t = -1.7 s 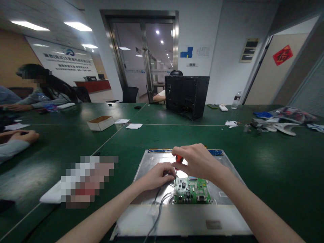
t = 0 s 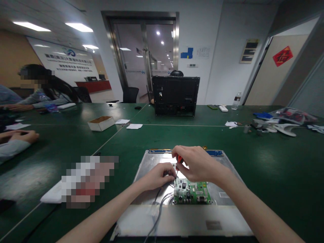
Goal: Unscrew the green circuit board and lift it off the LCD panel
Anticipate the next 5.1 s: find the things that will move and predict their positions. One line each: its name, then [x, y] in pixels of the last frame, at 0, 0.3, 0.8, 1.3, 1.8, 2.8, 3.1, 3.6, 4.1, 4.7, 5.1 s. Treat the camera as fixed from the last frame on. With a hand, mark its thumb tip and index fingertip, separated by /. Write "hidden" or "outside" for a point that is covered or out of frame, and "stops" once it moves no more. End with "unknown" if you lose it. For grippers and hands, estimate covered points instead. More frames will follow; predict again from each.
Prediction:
right hand: [180, 166]/[174, 160] [173, 164]/[177, 162] [175, 161]/[174, 158] [170, 160]/[178, 157] [175, 161]/[174, 158] [164, 158]/[174, 157] [172, 158]/[171, 154] [167, 157]/[175, 156] [166, 160]/[175, 156] [169, 158]/[175, 156] [167, 160]/[174, 158]

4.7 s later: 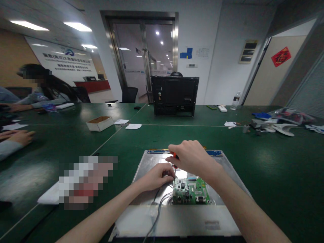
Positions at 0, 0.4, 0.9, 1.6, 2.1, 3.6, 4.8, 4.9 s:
right hand: [168, 158]/[174, 156] [166, 161]/[173, 158] [164, 161]/[171, 158] [174, 161]/[173, 157] [174, 161]/[171, 157] [174, 163]/[172, 158] [173, 159]/[174, 157] [173, 164]/[172, 158]

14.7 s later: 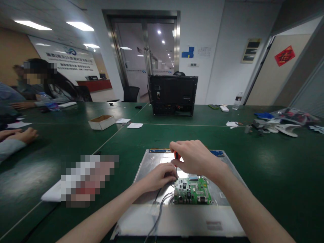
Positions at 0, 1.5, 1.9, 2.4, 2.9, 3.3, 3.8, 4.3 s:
red and black screwdriver: [177, 159] [185, 150] [185, 151] [186, 150] [187, 151] [186, 152] [185, 154] [184, 158]
left hand: [174, 179]/[177, 181] [169, 167]/[173, 162] [171, 170]/[173, 170] [168, 171]/[172, 172] [171, 202]/[176, 204] [171, 201]/[177, 204] [171, 200]/[176, 205] [169, 202]/[176, 205]
right hand: [175, 159]/[175, 156] [183, 149]/[184, 147] [183, 149]/[185, 147] [184, 150]/[185, 147] [185, 150]/[186, 146] [184, 151]/[185, 148] [182, 153]/[183, 150] [181, 157]/[181, 153]

